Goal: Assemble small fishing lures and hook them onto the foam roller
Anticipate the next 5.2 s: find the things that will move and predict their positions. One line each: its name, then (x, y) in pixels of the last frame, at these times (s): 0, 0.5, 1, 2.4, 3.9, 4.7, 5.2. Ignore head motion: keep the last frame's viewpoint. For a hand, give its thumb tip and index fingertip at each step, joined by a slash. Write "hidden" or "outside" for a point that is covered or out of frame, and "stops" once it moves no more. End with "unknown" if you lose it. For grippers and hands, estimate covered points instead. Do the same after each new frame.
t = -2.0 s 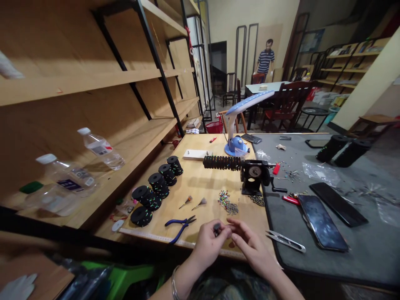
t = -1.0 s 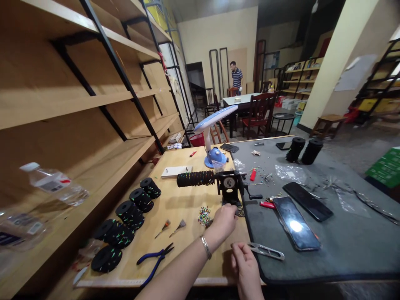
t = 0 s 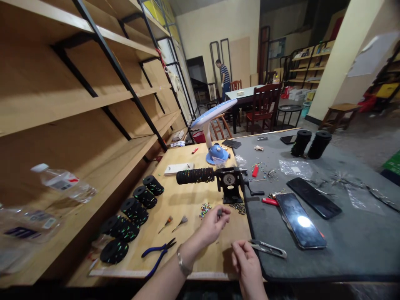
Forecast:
dark wire tuft with white stem: (219, 216) (193, 258) (186, 258) (187, 257) (178, 258) (157, 251) (157, 241)
left hand: (228, 216)/(230, 217) (202, 246)/(200, 249) (198, 249)/(196, 252) (198, 250)/(198, 253) (194, 250)/(193, 255) (163, 241)/(162, 247) (169, 229)/(167, 238)
right hand: (234, 242)/(234, 250) (206, 260)/(209, 272) (194, 261)/(201, 273) (195, 261)/(202, 272) (192, 254)/(198, 264) (194, 242)/(191, 249) (200, 236)/(195, 238)

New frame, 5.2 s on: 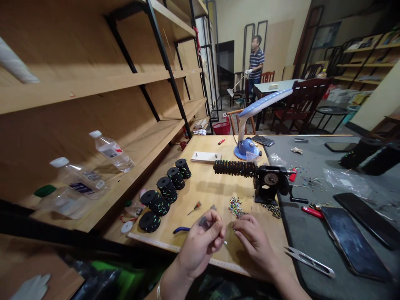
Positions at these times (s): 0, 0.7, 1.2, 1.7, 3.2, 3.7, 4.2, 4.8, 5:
dark wire tuft with white stem: (210, 228) (218, 233) (221, 241) (231, 264) stops
fishing line rig with small metal swivel: hidden hidden (240, 241) (241, 244) (242, 250) (242, 250) (242, 249) (241, 246) (241, 246)
left hand: (224, 220)/(218, 228) (232, 232)/(231, 238) (235, 246)/(227, 242) (243, 257)/(233, 260) (241, 256)/(233, 261) (238, 258)/(231, 261) (240, 258)/(232, 263) (243, 260)/(234, 266) (240, 257)/(234, 264)
right hand: (238, 231)/(232, 231) (231, 244)/(226, 234) (241, 244)/(242, 254) (242, 252)/(242, 261) (239, 260)/(243, 277) (235, 264)/(241, 279) (237, 261)/(242, 276) (240, 256)/(240, 266) (241, 255)/(241, 265)

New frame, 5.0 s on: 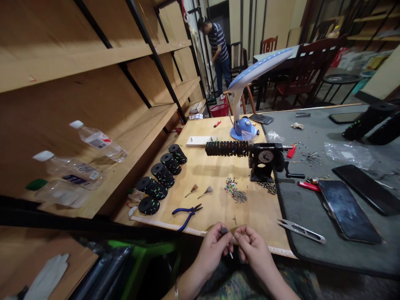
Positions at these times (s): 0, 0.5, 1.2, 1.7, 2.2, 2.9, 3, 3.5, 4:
dark wire tuft with white stem: (226, 238) (229, 241) (227, 240) (222, 233) (220, 226) (220, 231) stops
left hand: (234, 231)/(229, 237) (237, 236)/(231, 242) (235, 243)/(233, 242) (235, 233)/(231, 230) (226, 220)/(223, 226) (228, 226)/(224, 232) stops
right hand: (235, 230)/(236, 237) (236, 229)/(238, 236) (237, 229)/(241, 235) (234, 233)/(236, 237) (239, 239)/(242, 243) (236, 230)/(239, 236) (236, 230)/(238, 236) (234, 239)/(235, 245) (233, 240)/(236, 247)

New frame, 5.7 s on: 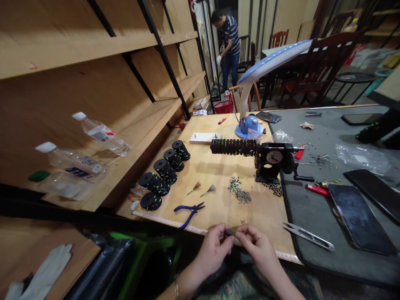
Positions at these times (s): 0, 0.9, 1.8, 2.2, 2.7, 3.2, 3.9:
dark wire tuft with white stem: (228, 236) (226, 235) (211, 230) (208, 227) (209, 226) (220, 217) (242, 229)
left hand: (236, 236)/(232, 241) (236, 239)/(236, 240) (226, 231)/(223, 235) (223, 225)/(219, 229) (227, 222)/(222, 226) (236, 219)/(232, 221) (253, 234)/(254, 228)
right hand: (236, 231)/(236, 237) (238, 231)/(239, 239) (241, 235)/(246, 244) (245, 229)/(247, 237) (244, 223)/(241, 227) (234, 224)/(235, 227) (255, 217)/(254, 219)

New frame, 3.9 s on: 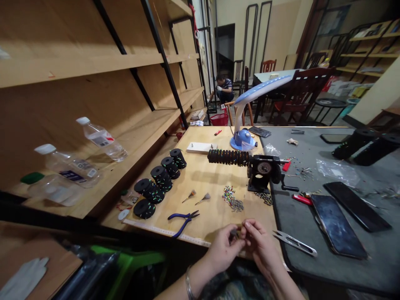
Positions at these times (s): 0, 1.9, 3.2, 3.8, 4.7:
dark wire tuft with white stem: (235, 236) (213, 216) stops
gray wire tuft with thin brown stem: (204, 198) (209, 195) (226, 241) (227, 241) (223, 241)
left hand: (244, 240)/(246, 235) (207, 200)/(210, 195) (229, 244)/(225, 250) (233, 244)/(226, 249) (233, 243)/(227, 246)
right hand: (247, 223)/(246, 226) (246, 228)/(243, 237) (229, 242)/(228, 247) (229, 242)/(229, 247) (233, 244)/(231, 240)

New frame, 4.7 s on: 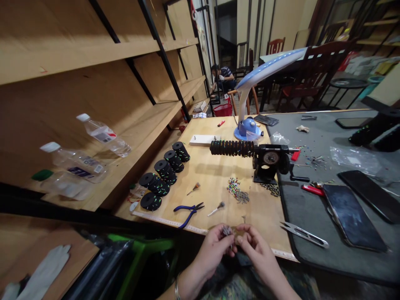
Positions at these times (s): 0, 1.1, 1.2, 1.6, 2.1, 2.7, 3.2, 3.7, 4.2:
left hand: (238, 235)/(232, 237) (236, 234)/(230, 236) (236, 234)/(230, 235) (234, 232)/(228, 235) (231, 232)/(228, 237) (228, 236)/(230, 239) (229, 238)/(231, 241) (235, 239)/(233, 243) (237, 239)/(232, 242)
right hand: (238, 235)/(237, 232) (240, 234)/(244, 241) (239, 235)/(243, 244) (234, 240)/(241, 247) (234, 241)/(242, 247) (234, 237)/(241, 243) (236, 231)/(239, 238) (241, 226)/(242, 232) (243, 227)/(244, 234)

